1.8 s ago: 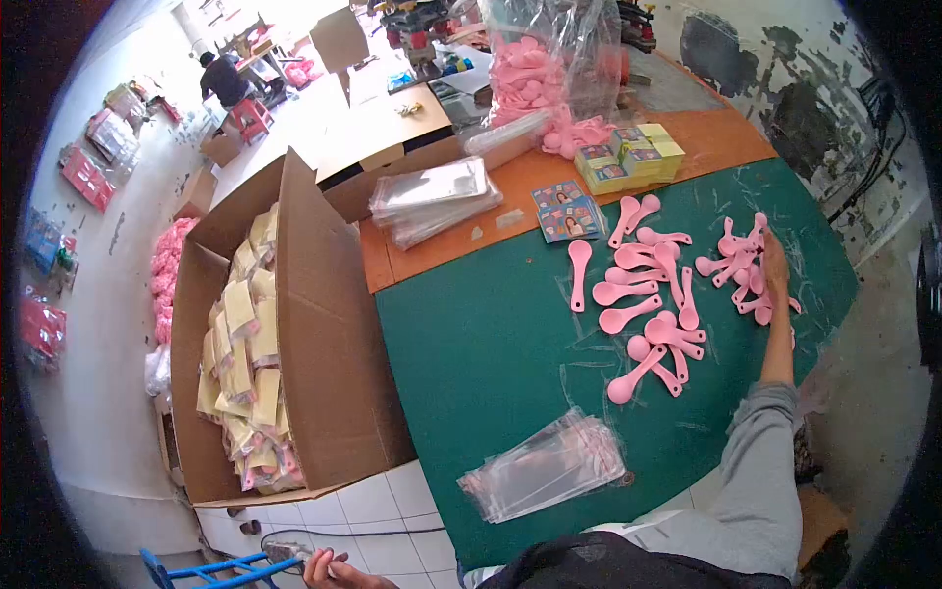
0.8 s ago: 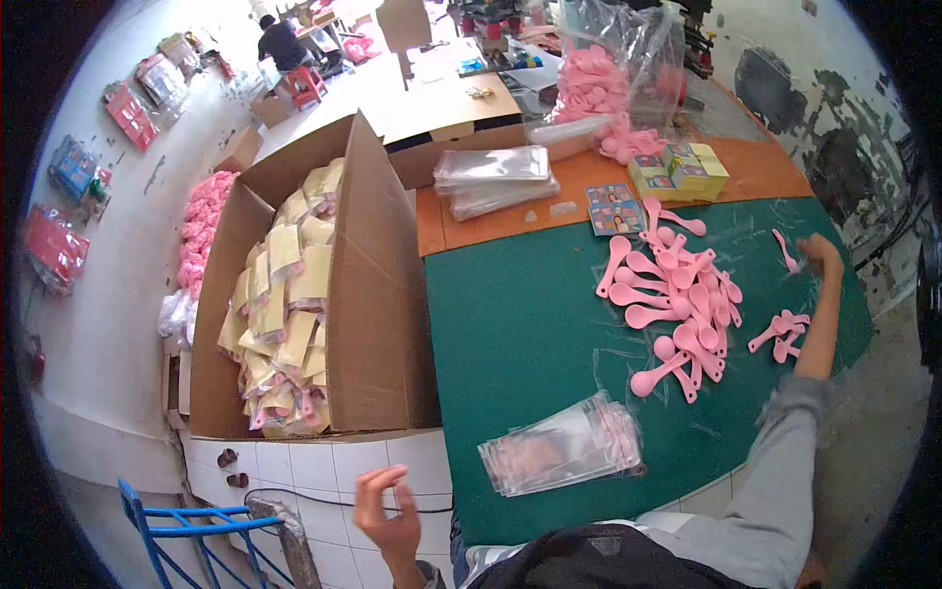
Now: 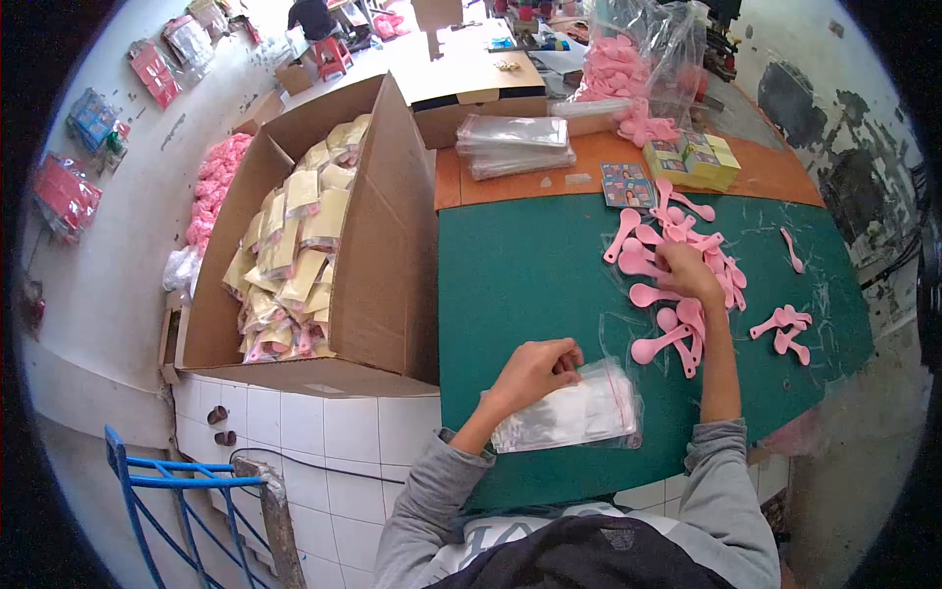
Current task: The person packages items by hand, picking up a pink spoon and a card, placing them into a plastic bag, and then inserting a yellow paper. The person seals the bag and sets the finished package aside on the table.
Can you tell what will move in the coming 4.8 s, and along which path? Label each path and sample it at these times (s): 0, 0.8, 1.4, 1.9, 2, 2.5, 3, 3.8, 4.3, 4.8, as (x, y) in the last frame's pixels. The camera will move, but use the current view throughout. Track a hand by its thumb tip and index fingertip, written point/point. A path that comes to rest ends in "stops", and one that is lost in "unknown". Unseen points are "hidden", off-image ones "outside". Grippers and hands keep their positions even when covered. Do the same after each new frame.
pink plastic spoon: (645, 267) (622, 272) (583, 288) (574, 296) (575, 290) (558, 270) (487, 238) (540, 262) (552, 276) (540, 266)
clear plastic bag: (568, 403) (563, 329) (557, 332) (558, 313) (559, 306) (557, 273) (473, 204) (549, 253) (552, 267) (549, 254)
picture card with yellow back: hidden hidden hidden hidden hidden (611, 157) (624, 182) (575, 193) (569, 240) (547, 233)
left hand: (578, 375)/(574, 363) (555, 321)/(548, 313) (557, 313)/(564, 303) (558, 286)/(575, 288) (557, 278)/(574, 279) (536, 255)/(557, 257) (440, 178)/(469, 176) (550, 227)/(560, 230) (567, 251)/(554, 210) (515, 254)/(514, 211)
right hand: (658, 273)/(663, 264) (641, 242)/(644, 223) (595, 263)/(603, 243) (589, 275)/(596, 253) (597, 272)/(599, 249) (719, 235)/(713, 228) (637, 193)/(652, 188) (612, 210)/(616, 198) (582, 257)/(577, 248) (582, 254)/(598, 249)

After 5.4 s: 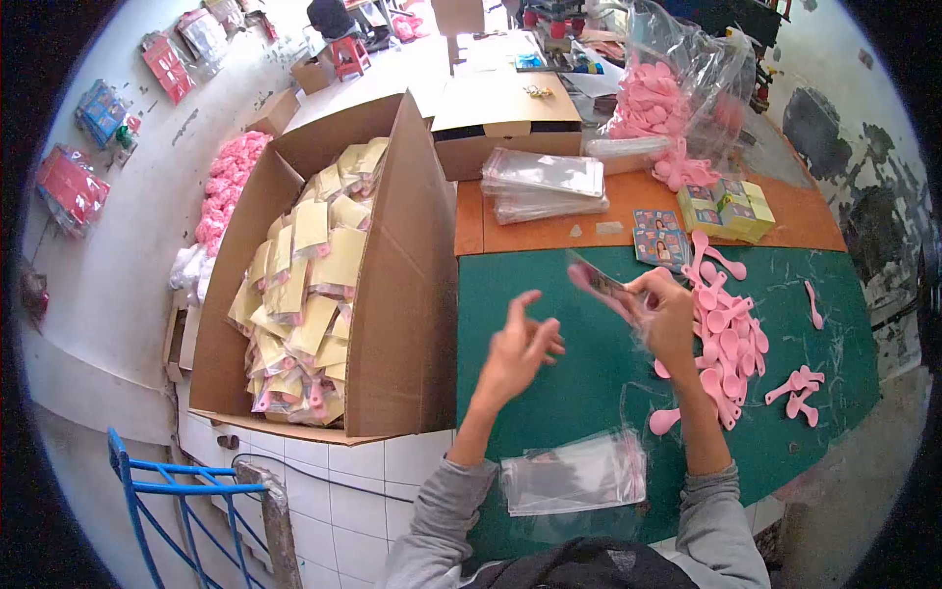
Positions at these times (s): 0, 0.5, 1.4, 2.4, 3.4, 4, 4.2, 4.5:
pink plastic spoon: (601, 292) (588, 317) (566, 356) (586, 368) (585, 372) (560, 309) stops
pink plastic spoon: (662, 368) (662, 368) (662, 368) (662, 368) (662, 368) (681, 362) stops
clear plastic bag: (603, 289) (566, 316) (558, 336) (573, 349) (566, 341) (535, 291) stops
clear plastic bag: hidden hidden hidden hidden (578, 470) (583, 471) (588, 463) (589, 440)
picture card with yellow back: (603, 283) (569, 301) (559, 319) (571, 331) (565, 333) (531, 285) stops
left hand: (554, 325)/(534, 290) (539, 371)/(536, 341) (538, 363)/(535, 334) (560, 386)/(564, 379) (552, 371)/(550, 355) (598, 445)/(599, 420) (594, 433)/(597, 418) (591, 418)/(592, 411)
right hand: (615, 301)/(624, 295) (563, 371)/(564, 359) (576, 413)/(582, 403) (593, 386)/(595, 373) (592, 364)/(591, 349) (704, 366)/(703, 361) (703, 370)/(702, 358) (700, 363)/(699, 350)

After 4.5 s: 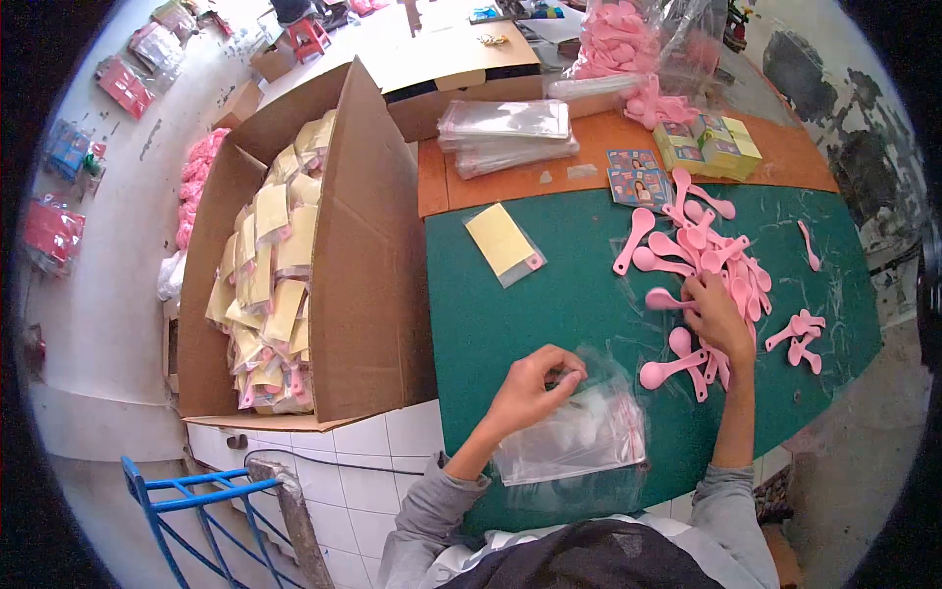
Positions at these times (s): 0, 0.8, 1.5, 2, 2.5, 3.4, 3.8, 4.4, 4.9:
pink plastic spoon: (673, 302) (636, 327) (618, 305) (604, 320) (556, 344) (563, 364) (560, 362) (557, 391) (568, 331)
clear plastic bag: (577, 401) (581, 405) (572, 372) (590, 342) (569, 323) (584, 348) (577, 342) (571, 369) (570, 318)
picture card with yellow back: hidden hidden hidden (650, 180) (636, 179) (614, 296) (619, 313) (584, 356) (567, 311)
left hand: (577, 377)/(578, 369) (581, 370)/(584, 356) (565, 335)/(563, 310) (571, 327)/(582, 318) (535, 321)/(556, 312) (558, 327)/(573, 327) (557, 327)/(571, 326) (571, 346)/(572, 317) (535, 333)/(530, 300)
right hand: (693, 309)/(690, 296) (657, 313)/(662, 284) (636, 281)/(637, 239) (632, 288)/(637, 278) (643, 181)/(661, 176) (658, 266)/(657, 255) (656, 278)/(650, 269) (600, 348)/(603, 332) (600, 303)/(612, 294)

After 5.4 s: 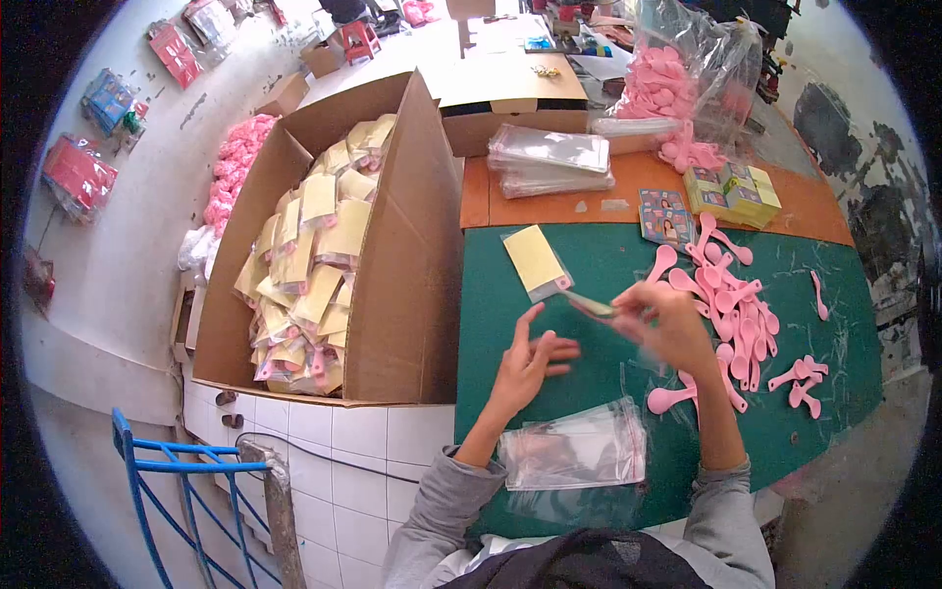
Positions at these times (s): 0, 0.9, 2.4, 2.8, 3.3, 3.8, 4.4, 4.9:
pink plastic spoon: (596, 314) hidden (587, 365) (587, 370) (585, 372) (567, 304) stops
pink plastic spoon: (679, 296) (679, 296) (679, 296) (679, 296) (679, 296) (691, 306) (638, 374) (636, 360)
clear plastic bag: (592, 308) (576, 336) (572, 336) (571, 337) (571, 338) (566, 271) stops
clear plastic bag: hidden hidden hidden hidden (576, 444) (584, 445) (586, 421) (586, 414)
picture card with yellow back: (589, 305) (573, 322) (570, 324) (571, 327) (571, 328) (569, 264) stops
left hand: (551, 335)/(539, 305) (552, 384)/(538, 345) (563, 380)/(558, 370) (559, 371)/(548, 365) (558, 372)/(553, 338) (592, 418)/(594, 397) (578, 396)/(571, 390) (581, 386)/(576, 373)
right hand: (620, 326)/(622, 306) (574, 408)/(577, 398) (598, 372)/(601, 361) (597, 362)/(603, 361) (607, 363)/(605, 336) (713, 322)/(709, 312) (666, 374)/(656, 356) (678, 339)/(671, 331)

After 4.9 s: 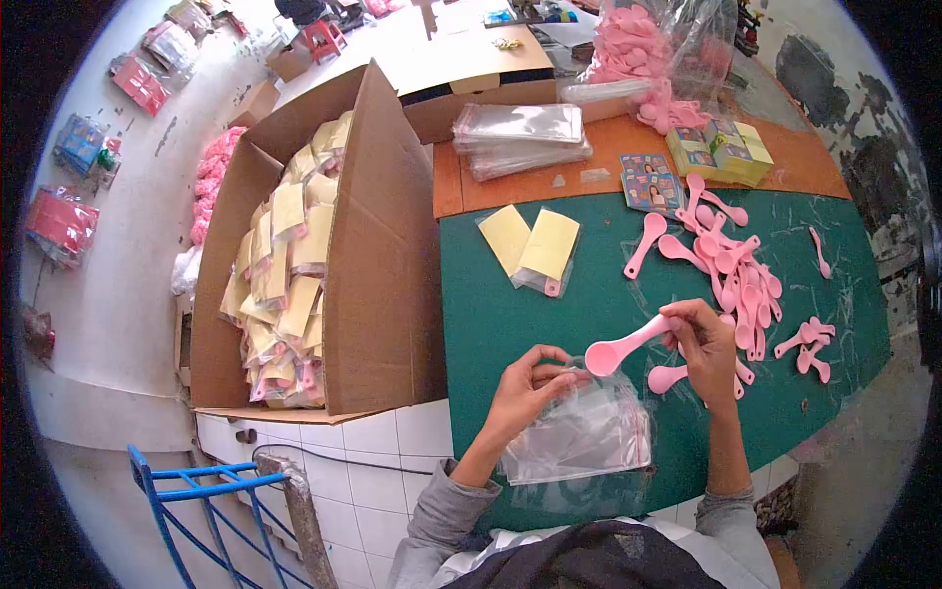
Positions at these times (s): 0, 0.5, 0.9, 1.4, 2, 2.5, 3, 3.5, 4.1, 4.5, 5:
pink plastic spoon: (629, 343) (604, 373) (592, 398) (475, 395) (536, 374) (552, 382) (576, 384) (585, 401) (578, 352) (590, 313) (578, 339)
clear plastic bag: (580, 405) (579, 404) (581, 397) (465, 397) (546, 354) (566, 382) (587, 381) (588, 394) (581, 344) (583, 306) (551, 334)
picture card with yellow back: hidden hidden (650, 189) (650, 189) (652, 187) (615, 339) (617, 362) (599, 384) (585, 333) (583, 298) (549, 318)
left hand: (573, 375)/(567, 361) (582, 379)/(586, 355) (584, 380)/(601, 370) (455, 367)/(487, 340) (534, 335)/(558, 335) (562, 353)/(571, 354) (582, 366)/(588, 349) (600, 370)/(597, 312) (561, 351)/(530, 289) (542, 334)/(517, 301) (532, 390)/(511, 352)
right hand: (672, 319)/(664, 309) (641, 344)/(634, 338) (646, 382)/(638, 369) (704, 199)/(708, 185) (669, 188)/(670, 177) (650, 329)/(649, 315) (641, 356)/(639, 341) (623, 381)/(624, 371) (622, 334)/(636, 333) (608, 329)/(617, 309) (557, 401)/(557, 381)

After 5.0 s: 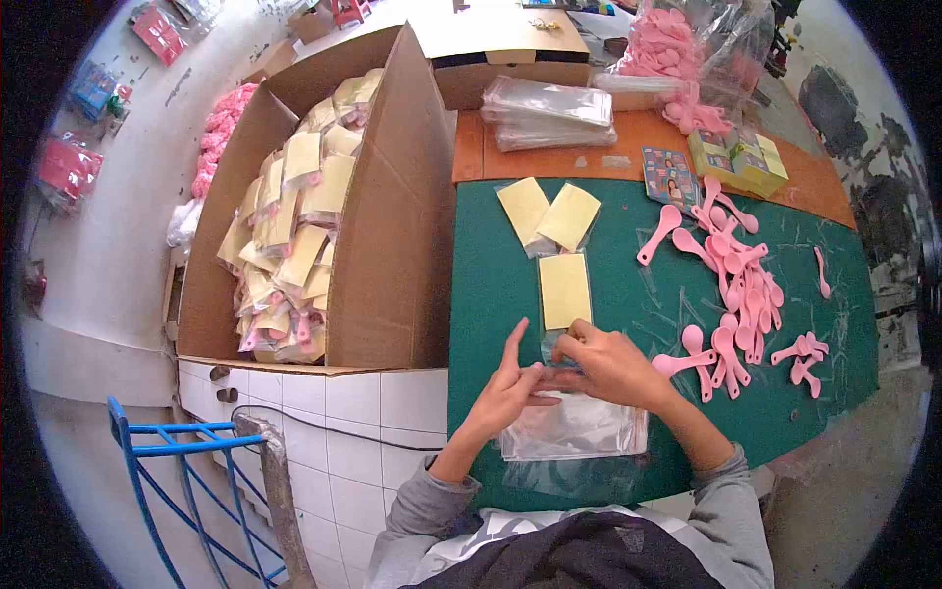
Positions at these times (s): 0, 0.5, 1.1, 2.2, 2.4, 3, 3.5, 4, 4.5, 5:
pink plastic spoon: (591, 314) (576, 339) (578, 343) (577, 366) (577, 367) (563, 231) stops
pink plastic spoon: (659, 233) (659, 233) (659, 233) (659, 233) (659, 233) (659, 233) (690, 244) (640, 350) (634, 309) (611, 338)
clear plastic bag: (565, 306) (562, 315) (564, 321) (557, 331) (556, 332) (554, 203) stops
clear plastic bag: hidden hidden hidden hidden hidden (580, 411) (582, 410) (580, 401) (578, 371) (578, 377)
picture card with yellow back: (564, 290) (561, 297) (562, 306) (555, 323) (553, 323) (554, 196) stops
left hand: (539, 362)/(520, 322) (548, 366)/(551, 329) (545, 368)/(566, 363) (546, 375)/(533, 363) (544, 382)/(535, 360) (563, 316)/(552, 277) (588, 380)/(597, 352) (590, 374)/(585, 361) (580, 349)/(576, 331) (585, 341)/(590, 324)
right hand: (564, 376)/(565, 355) (563, 410)/(569, 396) (654, 363)/(657, 306) (587, 353)/(596, 353) (586, 352)/(588, 342) (660, 253)/(645, 240) (704, 246)/(703, 233) (649, 313)/(655, 303) (661, 277)/(670, 271) (633, 300)/(644, 287)

